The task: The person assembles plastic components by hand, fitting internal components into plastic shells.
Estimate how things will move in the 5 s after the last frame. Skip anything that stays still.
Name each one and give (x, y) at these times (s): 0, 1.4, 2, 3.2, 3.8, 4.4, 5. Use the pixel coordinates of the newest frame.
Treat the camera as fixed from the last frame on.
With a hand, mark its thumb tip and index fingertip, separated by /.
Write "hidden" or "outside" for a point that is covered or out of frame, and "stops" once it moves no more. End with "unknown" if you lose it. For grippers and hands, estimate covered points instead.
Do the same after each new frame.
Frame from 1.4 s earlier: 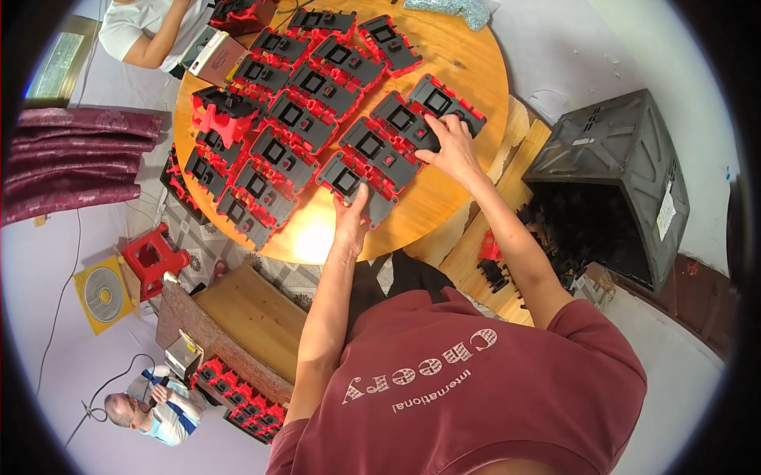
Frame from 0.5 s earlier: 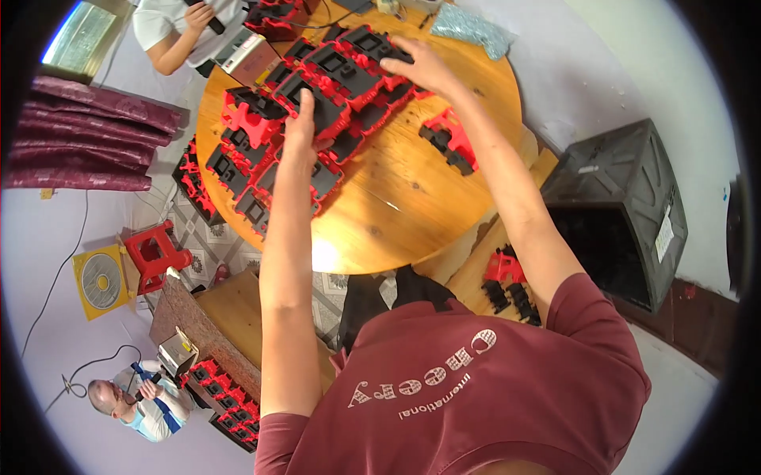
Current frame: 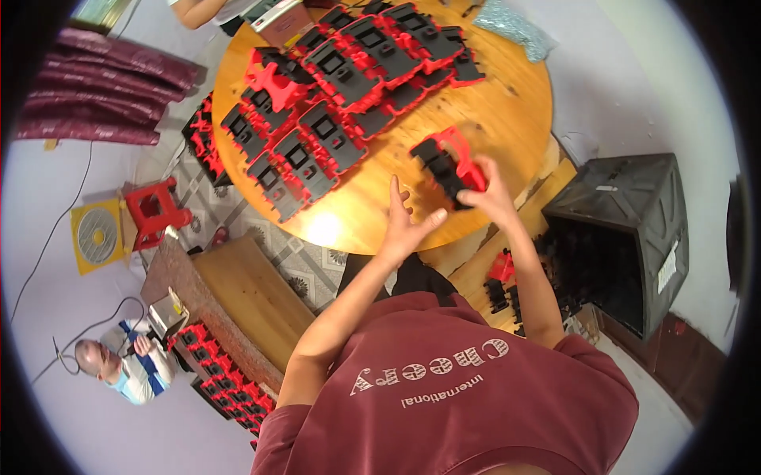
red-and-black plastic assembly: (449, 166) (320, 114) stops
red plastic shell: (502, 267) (534, 279) (543, 314) (484, 289) (542, 345) (514, 351) (418, 303)
black plastic insert: hidden hidden (554, 241) (557, 329) (548, 324) (503, 326) (411, 282)
left hand: (440, 210)/(392, 179) (497, 283)/(474, 264) (510, 286)/(515, 277) (515, 302)/(507, 272) (523, 329)/(521, 285) (498, 316)/(472, 270) (377, 268)/(389, 238)
right hand: (460, 194)/(472, 159) (526, 280)/(531, 273) (550, 236)/(555, 232) (574, 328)/(583, 325) (544, 341)/(560, 337) (514, 314)/(531, 280) (413, 256)/(398, 238)

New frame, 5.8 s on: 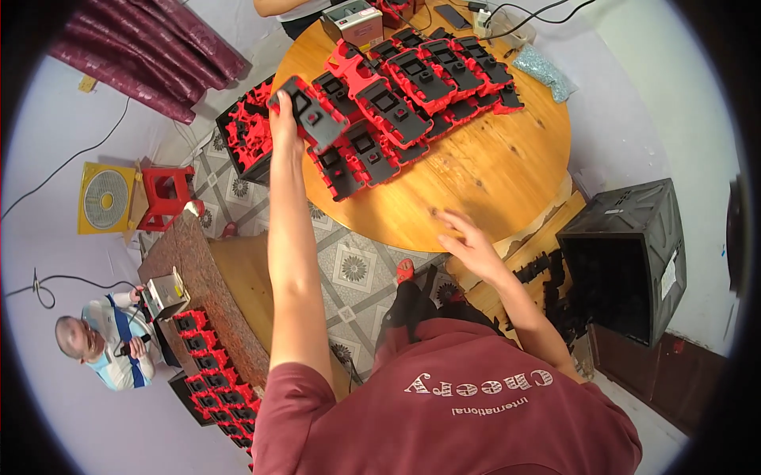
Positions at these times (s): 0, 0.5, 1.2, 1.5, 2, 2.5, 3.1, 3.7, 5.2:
red plastic shell: (309, 113) (316, 96) (350, 63) hidden hidden hidden hidden hidden hidden
black plastic insert: (309, 112) (313, 95) hidden hidden hidden hidden hidden hidden hidden
long stack of red shells: hidden hidden hidden hidden hidden (572, 332) (572, 332) (537, 306) (527, 344)
left hand: (280, 90)/(291, 91) (291, 66)/(299, 80) (298, 69)/(265, 95) (503, 213)/(499, 187) (527, 334)/(532, 325) (529, 377)/(534, 370) (542, 406)/(545, 395) (511, 319)/(498, 320) (485, 327)/(481, 314)
right hand: (439, 240)/(440, 215) (488, 284)/(488, 276) (509, 312)/(510, 302) (574, 305)/(588, 304) (536, 371)/(541, 373) (446, 427)/(442, 426) (571, 380)/(571, 377) (550, 287)/(560, 277) (515, 369)/(521, 361)

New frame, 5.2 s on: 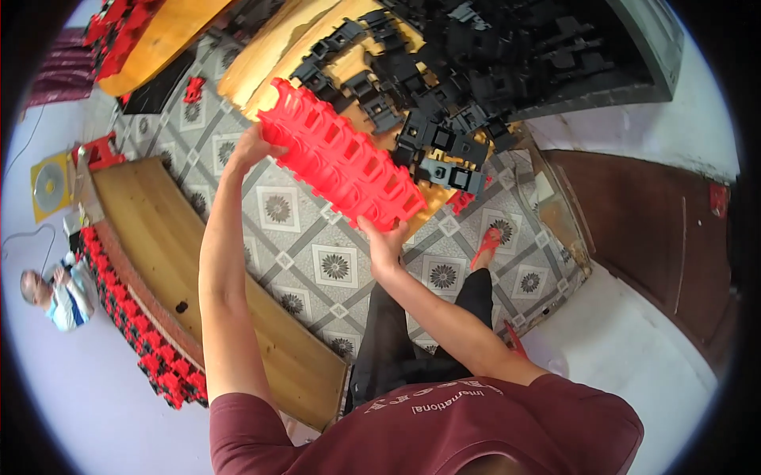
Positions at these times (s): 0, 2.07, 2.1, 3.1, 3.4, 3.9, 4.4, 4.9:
long stack of red shells: (341, 154) (290, 110) stops
short stack of red shells: (461, 199) (336, 176) (331, 157) (323, 66) (348, 63) stops
red plastic shell: hidden hidden hidden (224, 35) (141, 85) (159, 92) (209, 56) (166, 35)
black plastic insert: hidden hidden hidden hidden hidden (507, 45) (205, 15) hidden
left hand: (284, 150)/(277, 135) (276, 171)/(257, 134) (270, 140)/(255, 110) (204, 42)/(210, 33) (139, 67)/(196, 34) (147, 73)/(187, 54) (202, 29)/(221, 17) (155, 19)/(176, 4)
right hand: (361, 215)/(390, 207) (420, 151)/(404, 157) (415, 123)/(398, 130) (241, 110)/(277, 41) (167, 120)/(201, 60) (498, 59)/(507, 54) (269, 9)/(268, 2) (164, 10)/outside

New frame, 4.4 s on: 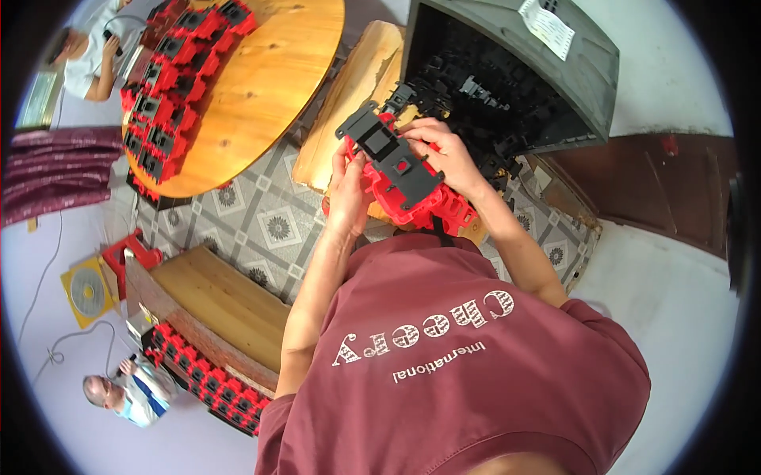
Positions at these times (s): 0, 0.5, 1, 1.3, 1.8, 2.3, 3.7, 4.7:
short stack of red shells: (424, 154) (424, 154) (424, 154) (424, 154) (424, 154) (424, 154) (439, 141) hidden
red plastic shell: (390, 178) (355, 162) (351, 156) (353, 154) (372, 150) (313, 127) (249, 45) (249, 45)
black plastic insert: (390, 154) (365, 133) (352, 143) (350, 152) (374, 150) (310, 127) (245, 43) (245, 43)
red plastic shell: hidden hidden hidden hidden hidden hidden (442, 139) (386, 141)
left hand: (358, 153)/(356, 139) (321, 145)/(317, 127) (312, 133)/(307, 110) (328, 137)/(312, 116) (349, 130)/(337, 110) (342, 142)/(299, 117) (408, 194)/(427, 160) (366, 132)/(376, 123)
right hand: (412, 144)/(405, 136) (393, 160)/(380, 141) (384, 175)/(370, 156) (380, 184)/(369, 164) (359, 124)/(351, 103) (340, 147)/(333, 118) (463, 148)/(468, 148) (422, 139)/(417, 140)

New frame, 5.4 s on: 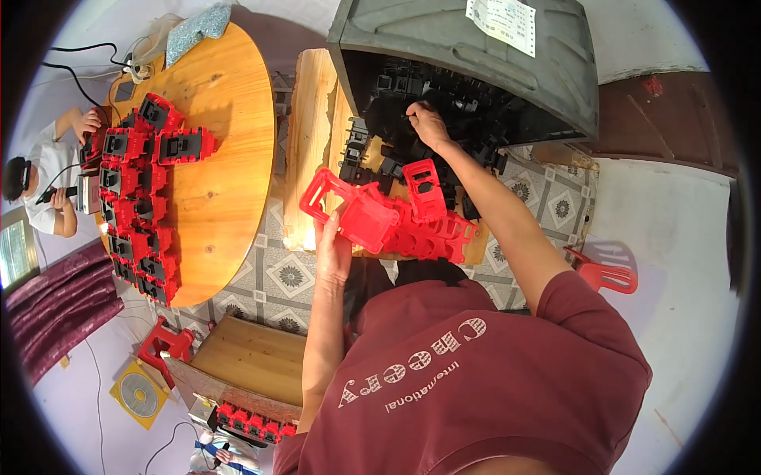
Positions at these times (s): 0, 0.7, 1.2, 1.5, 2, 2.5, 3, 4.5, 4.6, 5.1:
red plastic shell: (351, 210) (372, 213) (370, 203) (371, 205) (361, 215) (365, 218) (371, 228) (188, 182) (175, 190) (182, 185)
black plastic insert: (390, 119) (388, 186) (403, 193) (405, 197) (376, 204) (374, 211) (375, 228) (184, 182) (171, 191) (177, 185)
left hand: (334, 214)/(325, 196) (366, 213)/(355, 185) (353, 211)/(317, 182) (357, 212)/(322, 181) (351, 227)/(302, 182) (359, 229)/(301, 181) (352, 211)/(315, 177) (181, 172)/(184, 167) (162, 184)/(171, 174) (372, 201)/(348, 183)
right hand: (410, 116)/(409, 111) (414, 171)/(406, 156) (430, 179)/(428, 160) (430, 188)/(422, 168) (405, 228)/(416, 207) (395, 232)/(409, 215) (379, 206)/(395, 166) (389, 235)/(384, 223) (398, 222)/(395, 216) (428, 192)/(435, 179)

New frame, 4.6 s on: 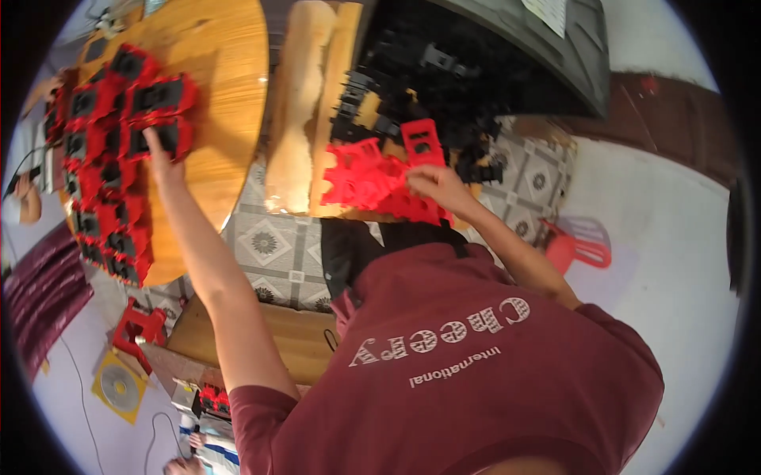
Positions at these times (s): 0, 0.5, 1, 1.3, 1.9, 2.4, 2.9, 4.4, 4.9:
red plastic shell: (423, 146) (437, 155) (406, 177) (401, 174) (406, 175) (401, 181) (410, 194) hidden (411, 185)
black plastic insert: hidden hidden (451, 63) (432, 95) (431, 141) (457, 135) (413, 172) (401, 176) (395, 171)
left hand: (145, 130)/(156, 120) (388, 158)/(362, 137) (376, 175)/(362, 149) (373, 166)/(355, 147) (373, 169)/(353, 124) (376, 168)/(338, 129) (391, 188)/(345, 120) unknown
right hand: (410, 183)/(405, 177) (435, 157)/(442, 145) (455, 89)/(451, 72) (455, 82)/(459, 67) (461, 134)/(484, 107) (469, 164)/(469, 156) (437, 221)/(436, 210) (424, 216)/(428, 198) (397, 122)/(376, 95)

